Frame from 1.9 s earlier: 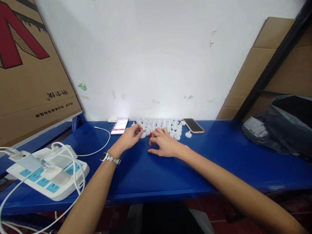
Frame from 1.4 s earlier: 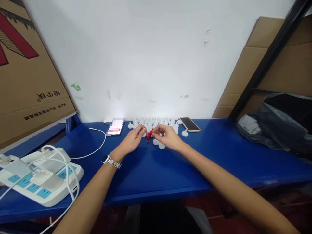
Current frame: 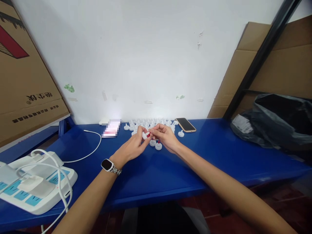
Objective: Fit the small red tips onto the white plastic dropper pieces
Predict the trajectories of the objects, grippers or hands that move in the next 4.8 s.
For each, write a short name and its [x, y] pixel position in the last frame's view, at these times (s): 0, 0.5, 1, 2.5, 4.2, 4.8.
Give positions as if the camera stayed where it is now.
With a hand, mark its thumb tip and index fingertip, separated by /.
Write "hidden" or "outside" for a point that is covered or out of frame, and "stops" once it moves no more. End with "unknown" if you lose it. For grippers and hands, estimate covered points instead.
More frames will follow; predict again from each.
white plastic dropper piece: [145, 136] [145, 136] [132, 137] [136, 140] hidden [143, 143]
left hand: [151, 137]/[147, 136] [152, 138]/[149, 136] [139, 138]/[138, 137] [139, 129]/[140, 134] unknown
right hand: [151, 130]/[153, 132] [149, 131]/[154, 133] [151, 130]/[152, 134] [143, 143]/[145, 142] [146, 129]/[152, 130] [144, 140]/[143, 140]

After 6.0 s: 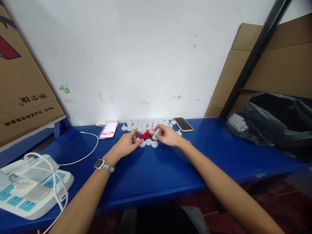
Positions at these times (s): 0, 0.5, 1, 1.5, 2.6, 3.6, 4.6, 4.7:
left hand: [143, 140]/[141, 136] [144, 134]/[144, 130] [146, 137]/[146, 132] [146, 136]/[146, 132] [146, 136]/[146, 131] [147, 136]/[148, 135] [146, 134]/[145, 130] [146, 134]/[146, 131]
right hand: [155, 137]/[154, 133] [153, 131]/[153, 131] [152, 134]/[152, 134] [149, 129]/[151, 130] [159, 132]/[160, 131] [162, 131]/[160, 131] [156, 135]/[156, 136] [154, 135]/[155, 135]

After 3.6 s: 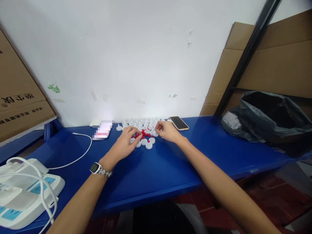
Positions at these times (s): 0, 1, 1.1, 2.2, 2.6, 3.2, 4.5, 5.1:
white plastic dropper piece: [136, 135] [138, 132] [137, 132] [138, 132] [138, 132] [138, 133] [140, 129] hidden
left hand: [142, 136]/[143, 135] [141, 134]/[141, 130] [141, 134]/[141, 131] [142, 135]/[141, 132] [142, 135]/[141, 132] [142, 135]/[142, 132] [139, 129]/[141, 127] [132, 129]/[133, 132]
right hand: [158, 131]/[156, 131] [152, 135]/[152, 136] [150, 134]/[151, 135] [151, 134]/[153, 136] [151, 136]/[151, 135] [148, 130]/[149, 130] [144, 129]/[149, 130] [150, 136]/[149, 136]

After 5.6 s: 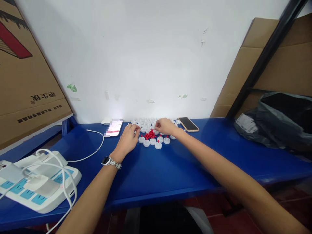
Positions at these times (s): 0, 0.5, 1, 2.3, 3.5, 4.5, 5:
white plastic dropper piece: [156, 131] [149, 133] [146, 130] stops
left hand: [140, 130]/[141, 130] [153, 134]/[151, 128] [149, 131]/[150, 130] [148, 129]/[150, 130] [150, 131]/[152, 132] [148, 128]/[151, 128] [150, 129]/[153, 128]
right hand: [156, 129]/[157, 129] [152, 128]/[153, 130] [157, 134]/[157, 134] [150, 125]/[153, 130] [159, 133]/[161, 134] [152, 124]/[156, 132] [151, 125]/[155, 132]

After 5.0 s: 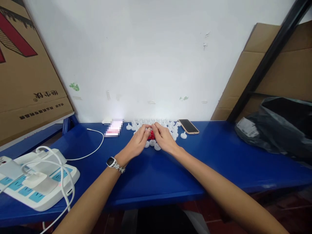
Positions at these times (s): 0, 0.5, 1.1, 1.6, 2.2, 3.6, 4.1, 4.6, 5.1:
white plastic dropper piece: [148, 129] [137, 127] [140, 130] [142, 134] stops
white plastic dropper piece: hidden hidden hidden hidden [137, 133] [147, 130] [148, 129] [148, 128] [136, 131]
small red tip: [151, 129] [143, 125] [143, 130] stops
small red tip: hidden hidden hidden hidden hidden [152, 128] [153, 127] [152, 127] [140, 129]
left hand: [151, 130]/[153, 129] [145, 127]/[145, 126] [144, 131]/[143, 131] [144, 131]/[142, 130] [138, 130]/[138, 131] [151, 130]/[151, 129] [152, 130]/[152, 128] [151, 127]/[153, 128] [142, 132]/[141, 131]

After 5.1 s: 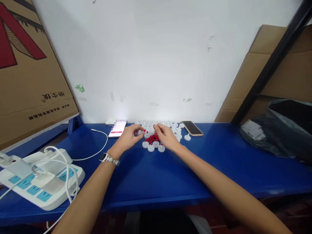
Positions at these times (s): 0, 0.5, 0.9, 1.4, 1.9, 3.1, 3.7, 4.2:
white plastic dropper piece: [140, 133] [141, 139] [142, 139] hidden hidden hidden hidden hidden
white plastic dropper piece: hidden hidden [152, 133] [150, 129] [146, 131] [155, 131] [156, 129] [156, 128]
left hand: [146, 133]/[145, 133] [145, 138]/[143, 138] [144, 136]/[144, 134] [152, 133]/[152, 127] [149, 134]/[149, 129] [157, 133]/[158, 129] [158, 132]/[158, 127] [157, 128]/[160, 126]
right hand: [154, 126]/[159, 135] [156, 129]/[158, 130] [153, 129]/[154, 131] [154, 124]/[155, 129] [154, 136]/[154, 136] [162, 124]/[162, 134] [163, 123]/[164, 134] [162, 121]/[156, 129]

